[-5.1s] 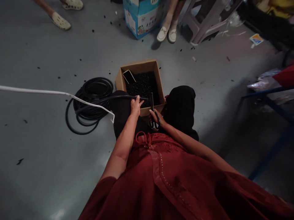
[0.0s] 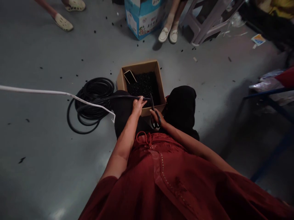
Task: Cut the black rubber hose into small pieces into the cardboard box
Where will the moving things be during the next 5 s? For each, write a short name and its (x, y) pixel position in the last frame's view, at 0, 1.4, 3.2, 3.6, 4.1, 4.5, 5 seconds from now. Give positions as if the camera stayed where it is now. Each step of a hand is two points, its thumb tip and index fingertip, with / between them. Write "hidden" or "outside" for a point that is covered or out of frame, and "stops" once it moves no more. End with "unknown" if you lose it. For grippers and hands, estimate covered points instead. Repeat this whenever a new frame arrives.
coiled black rubber hose: (97, 101) (98, 100) (86, 103) (89, 102) (93, 102) (93, 101) (95, 100)

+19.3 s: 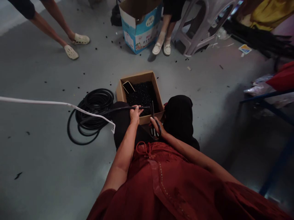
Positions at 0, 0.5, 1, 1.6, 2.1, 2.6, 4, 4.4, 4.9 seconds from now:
right hand: (150, 118)/(150, 121) (147, 120)/(148, 121) (145, 120)/(147, 120) (146, 119)/(147, 119) (147, 117)/(147, 119) (147, 118)/(148, 120) (145, 119)/(146, 120) stops

